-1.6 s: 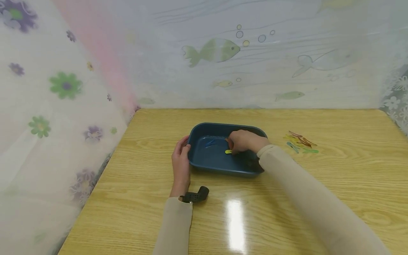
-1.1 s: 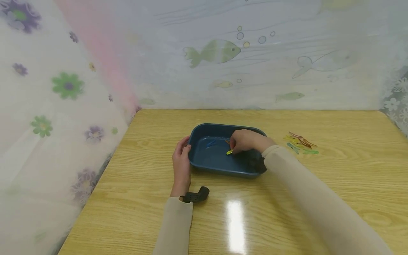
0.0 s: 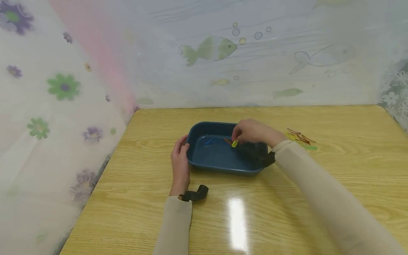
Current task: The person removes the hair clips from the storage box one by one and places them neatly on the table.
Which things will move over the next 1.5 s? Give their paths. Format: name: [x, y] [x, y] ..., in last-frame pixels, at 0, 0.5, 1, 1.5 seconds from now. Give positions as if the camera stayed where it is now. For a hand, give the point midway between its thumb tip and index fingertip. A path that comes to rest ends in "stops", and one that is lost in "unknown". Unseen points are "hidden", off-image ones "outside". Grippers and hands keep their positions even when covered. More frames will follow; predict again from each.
yellow hair clip: [235, 143] [239, 141] [243, 143] [242, 144]

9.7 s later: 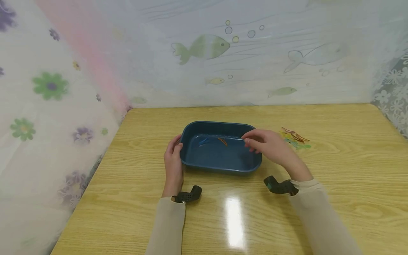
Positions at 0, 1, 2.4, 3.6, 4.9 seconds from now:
orange hair clip: [222, 141] [222, 141] [222, 142] [217, 146] [228, 132]
right hand: [242, 141] [233, 139] [222, 141] [219, 145] [230, 133]

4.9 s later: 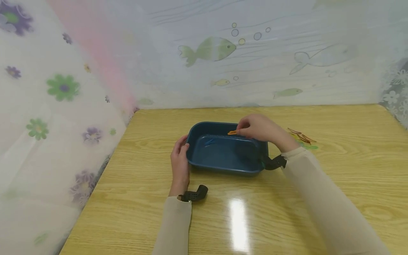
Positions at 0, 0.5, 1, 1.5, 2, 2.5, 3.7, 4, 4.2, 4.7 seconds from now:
orange hair clip: [233, 132] [238, 134] [245, 137] [260, 135] [272, 131] [280, 130] [290, 141] [289, 145] stops
right hand: [235, 134] [240, 135] [248, 137] [263, 135] [274, 131] [282, 130] [292, 140] [291, 142] stops

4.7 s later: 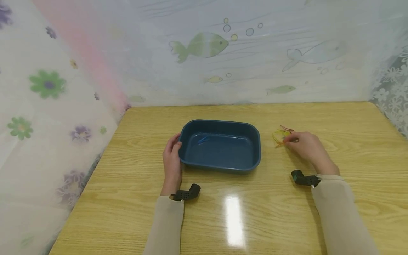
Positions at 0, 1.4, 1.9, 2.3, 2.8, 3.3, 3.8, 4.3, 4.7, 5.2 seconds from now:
right hand: [283, 142] [281, 139] [281, 133] [274, 131] [264, 131] [256, 132] [250, 131] [243, 127] [232, 130] [221, 130]

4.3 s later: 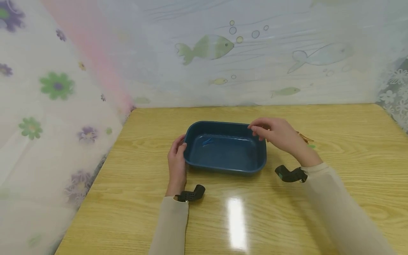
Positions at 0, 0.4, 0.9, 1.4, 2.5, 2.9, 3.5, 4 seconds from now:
right hand: [248, 129] [238, 131] [226, 132] [218, 133] [206, 138] [209, 145] [209, 148] [209, 144]

